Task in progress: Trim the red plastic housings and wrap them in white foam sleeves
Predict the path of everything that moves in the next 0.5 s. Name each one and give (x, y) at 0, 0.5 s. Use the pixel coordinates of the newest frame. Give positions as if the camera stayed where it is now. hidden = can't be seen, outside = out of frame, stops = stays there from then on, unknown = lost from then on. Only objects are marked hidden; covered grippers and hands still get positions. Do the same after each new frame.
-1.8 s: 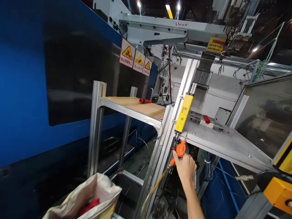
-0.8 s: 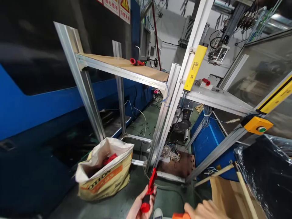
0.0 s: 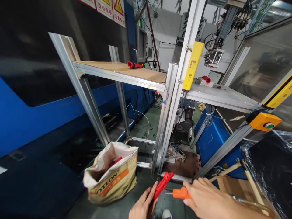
orange air blow gun: (183, 193) (187, 180)

